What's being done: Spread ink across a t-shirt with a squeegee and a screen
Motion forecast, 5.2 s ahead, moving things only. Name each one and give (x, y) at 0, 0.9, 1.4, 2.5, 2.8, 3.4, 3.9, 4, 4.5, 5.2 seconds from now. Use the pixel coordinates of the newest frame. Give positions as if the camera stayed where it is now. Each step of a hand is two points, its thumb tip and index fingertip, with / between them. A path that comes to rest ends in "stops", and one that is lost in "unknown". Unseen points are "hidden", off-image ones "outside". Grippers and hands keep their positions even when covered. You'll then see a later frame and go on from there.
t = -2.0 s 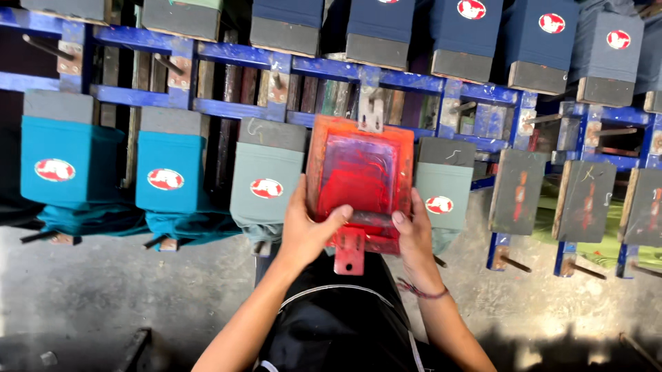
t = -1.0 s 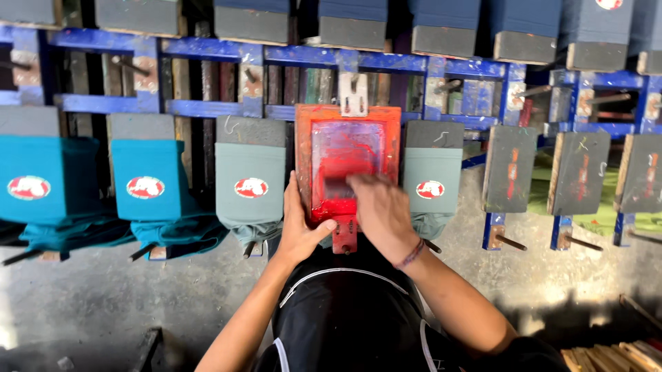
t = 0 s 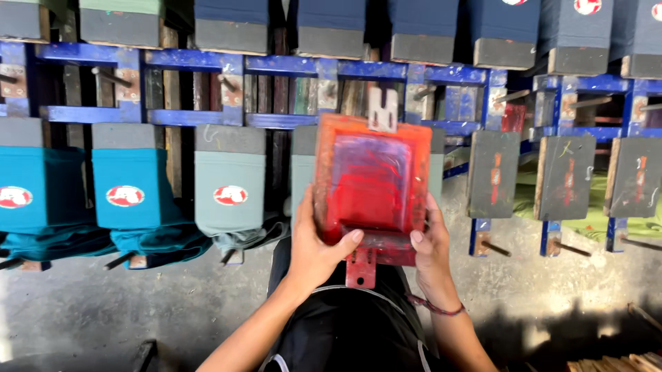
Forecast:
orange wooden printing screen: (371, 188) (424, 174) (423, 173) (420, 173) (422, 174) stops
small dark ink-stained squeegee: (376, 241) (427, 214) (424, 190) (438, 187) (411, 196) (431, 203) (418, 210) (420, 186) (419, 195) (430, 225)
left hand: (362, 240)/(308, 186) (414, 219)/(365, 179) (412, 219)/(366, 177) (396, 206)/(365, 175) (384, 200)/(366, 175) (378, 207)/(366, 188) (392, 210)/(365, 187) (392, 212)/(364, 189) (402, 219)/(366, 186) (420, 235)/(365, 188)
right hand: (412, 231)/(426, 191) (453, 212)/(468, 171) (450, 197)/(432, 191) (438, 204)/(449, 192) (433, 203)/(414, 195) (451, 195)/(431, 197) (447, 216)/(420, 207) (445, 198)/(423, 180) (438, 207)/(419, 187) (467, 231)/(466, 176)

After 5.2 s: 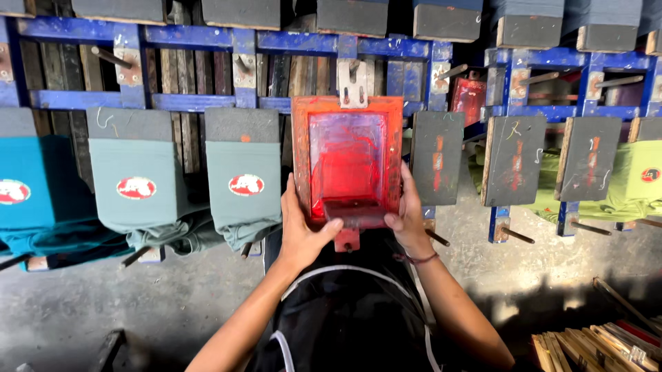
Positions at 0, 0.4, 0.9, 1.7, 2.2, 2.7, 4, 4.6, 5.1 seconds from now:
small dark ink-stained squeegee: (355, 214) (355, 211) (347, 202) (355, 187) (351, 190) (347, 189) (348, 186) (345, 211) (347, 203)
left hand: (341, 226)/(288, 174) (343, 220)/(287, 175) (313, 207)/(286, 179) (310, 201)/(290, 175) stops
right hand: (386, 222)/(400, 159) (381, 223)/(412, 157) (370, 205)/(361, 207) (372, 193)/(367, 189) (363, 199)/(368, 191) (359, 201)/(366, 189) (369, 191)/(359, 188) (366, 219)/(349, 205) (366, 213)/(349, 196)

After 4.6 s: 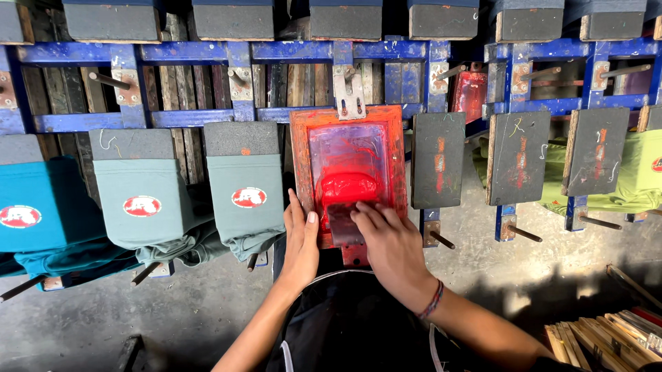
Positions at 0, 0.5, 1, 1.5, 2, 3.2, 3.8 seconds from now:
small dark ink-stained squeegee: (351, 222) (352, 214) (350, 223) (355, 217) (355, 205) (349, 144) (345, 118)
right hand: (372, 230)/(354, 216) (372, 223)/(354, 206) (368, 231)/(354, 218) (382, 223)/(365, 214) (377, 209)/(366, 207) (368, 158)/(362, 149) (363, 129)/(351, 97)

